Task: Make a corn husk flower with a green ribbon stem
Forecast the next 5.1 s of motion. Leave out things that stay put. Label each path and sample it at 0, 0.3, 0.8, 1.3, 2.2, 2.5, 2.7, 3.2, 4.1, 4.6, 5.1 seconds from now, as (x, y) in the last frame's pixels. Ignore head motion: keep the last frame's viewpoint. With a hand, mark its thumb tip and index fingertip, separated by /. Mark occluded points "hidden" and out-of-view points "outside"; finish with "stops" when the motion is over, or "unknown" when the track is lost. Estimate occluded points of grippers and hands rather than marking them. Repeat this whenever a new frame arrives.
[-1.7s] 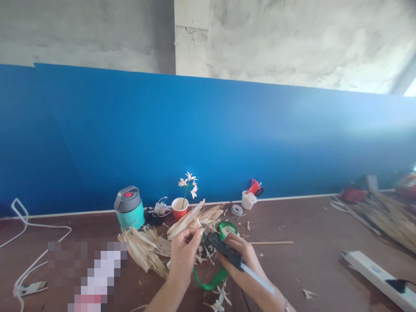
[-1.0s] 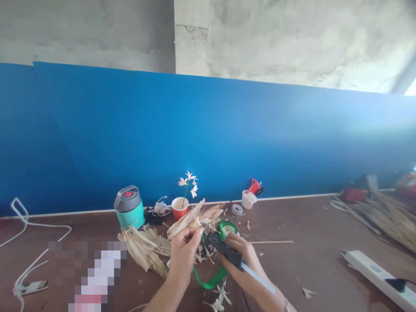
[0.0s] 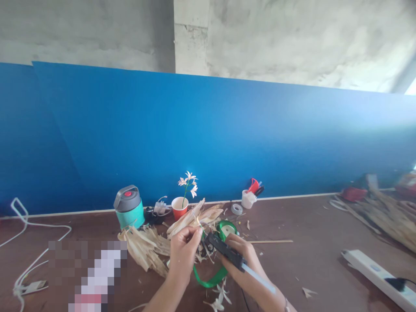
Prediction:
black hot glue gun: (223, 248) (223, 248) (223, 248) (223, 248) (223, 248) (224, 248) (226, 249) (256, 247) (240, 244) (257, 242) (261, 252)
green ribbon: (209, 283) (209, 282) (210, 282) (210, 280) (210, 279) (210, 277) (211, 274) (217, 277) (220, 283) stops
right hand: (225, 256)/(229, 264) (225, 257)/(229, 263) (225, 258)/(230, 264) (226, 258)/(230, 265) (226, 258)/(232, 266) (226, 258)/(232, 264) (229, 259)/(232, 262) (270, 260)/(257, 243) (253, 269)/(241, 254) (273, 254)/(259, 235) (221, 246)/(218, 249)

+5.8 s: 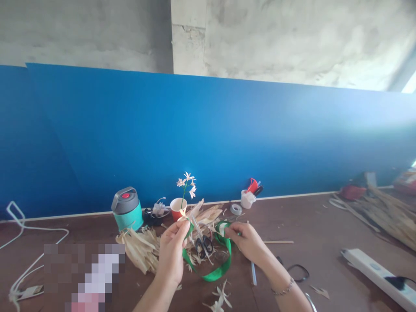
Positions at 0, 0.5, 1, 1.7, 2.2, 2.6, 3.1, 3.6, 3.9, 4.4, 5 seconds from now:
green ribbon: (214, 275) (214, 275) (211, 275) (211, 276) (212, 276) (212, 275) (212, 275) (213, 274) (212, 275) (208, 274) (207, 272)
right hand: (225, 228)/(228, 242) (217, 219)/(216, 230) (207, 258)/(203, 252) (213, 262)/(210, 255) (218, 240)/(213, 243) (211, 246)/(203, 246) (207, 249)/(202, 248) (206, 235)/(201, 238) (206, 225)/(201, 224) (201, 231)/(200, 230) (203, 233)/(201, 235)

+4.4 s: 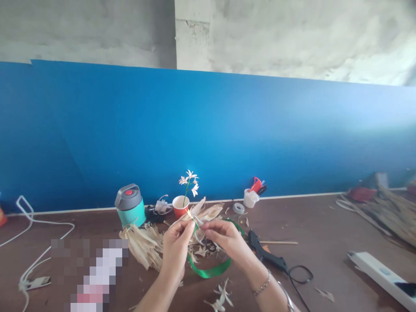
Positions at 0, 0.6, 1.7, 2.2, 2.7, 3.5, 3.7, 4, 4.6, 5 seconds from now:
corn husk flower on wire stem: (192, 218) (193, 219) (195, 221) (196, 221) (193, 223) (195, 223) stops
green ribbon: (210, 272) (208, 270) (208, 273) (211, 281) (217, 286) (216, 280) (216, 280) (218, 282) (216, 289) (212, 289)
left hand: (195, 221)/(196, 227) (195, 224)/(196, 229) (200, 225)/(201, 223) (204, 226)/(205, 221) (204, 226)/(200, 236) (204, 229)/(201, 236) (206, 232)/(202, 239) (205, 230)/(202, 237) (204, 226)/(201, 238) (201, 226)/(195, 243)
right hand: (204, 229)/(202, 228) (205, 232)/(203, 234) (208, 233)/(207, 239) (213, 230)/(212, 239) (212, 231)/(210, 241) (205, 237)/(209, 241) (206, 242)/(213, 245) (208, 235)/(211, 237) (213, 231)/(209, 240) (207, 235)/(203, 242)

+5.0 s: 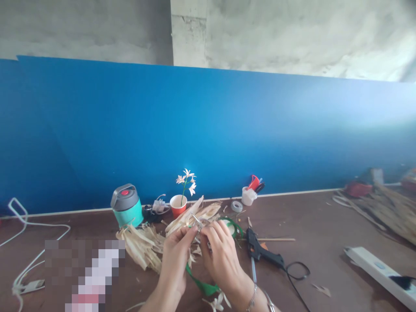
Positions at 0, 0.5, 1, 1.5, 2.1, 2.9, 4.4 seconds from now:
green ribbon: (209, 289) (210, 276) (211, 276) (211, 283) (208, 290) (210, 285) (213, 282)
left hand: (198, 226)/(192, 242) (201, 229)/(193, 241) (204, 230)/(199, 240) (201, 227)/(201, 234) (200, 227)/(192, 238) (198, 225)/(193, 236) (198, 228)/(197, 224)
right hand: (204, 234)/(200, 241) (201, 237)/(203, 238) (205, 236)/(210, 240) (202, 233)/(210, 238) (209, 232)/(206, 245) (205, 230)/(202, 238) (207, 232)/(206, 240)

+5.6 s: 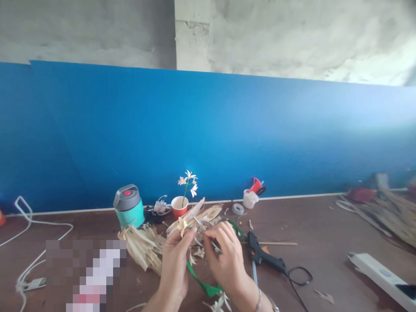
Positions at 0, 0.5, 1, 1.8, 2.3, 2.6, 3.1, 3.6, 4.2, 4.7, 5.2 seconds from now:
corn husk flower on wire stem: (185, 225) (190, 228) (204, 231) stops
green ribbon: (211, 290) (213, 289) (207, 275) (207, 287) stops
left hand: (198, 229)/(194, 234) (202, 229)/(200, 239) (207, 241)/(212, 243) (206, 237)/(207, 246) (206, 242)/(207, 249) (206, 244)/(205, 251) (207, 241)/(204, 252) stops
right hand: (210, 235)/(206, 243) (211, 224)/(207, 232) (208, 238)/(206, 249) (209, 230)/(215, 241) (208, 234)/(215, 243) stops

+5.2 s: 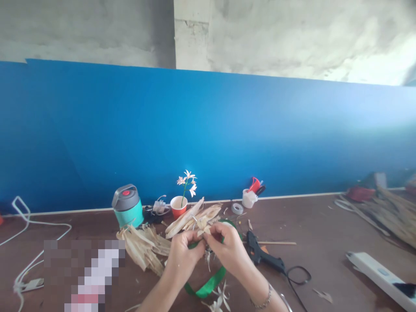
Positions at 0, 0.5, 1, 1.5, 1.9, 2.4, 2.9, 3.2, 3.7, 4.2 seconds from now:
corn husk flower on wire stem: (204, 228) (202, 226) (196, 225) (198, 226) (194, 225) (196, 227) (189, 222) (181, 216) (189, 216) (187, 218)
black-handled scissors: hidden hidden hidden hidden (206, 243) (206, 243) (206, 243) (207, 244) (208, 233) (214, 221)
left hand: (206, 240)/(202, 251) (206, 234)/(200, 245) (203, 232)/(202, 238) (202, 227)/(203, 233) (199, 228)/(196, 238) (202, 228)/(201, 240) (197, 224)/(195, 234) (191, 221)/(191, 230) (194, 221)/(193, 230) (196, 223)/(197, 228)
right hand: (207, 235)/(212, 244) (206, 230)/(206, 237) (205, 237)/(206, 244) (206, 236)/(208, 241) (207, 231)/(207, 239) (203, 235)/(200, 239) (208, 228)/(211, 241) (213, 242)/(206, 242) (215, 243)/(208, 230) (209, 227)/(208, 223)

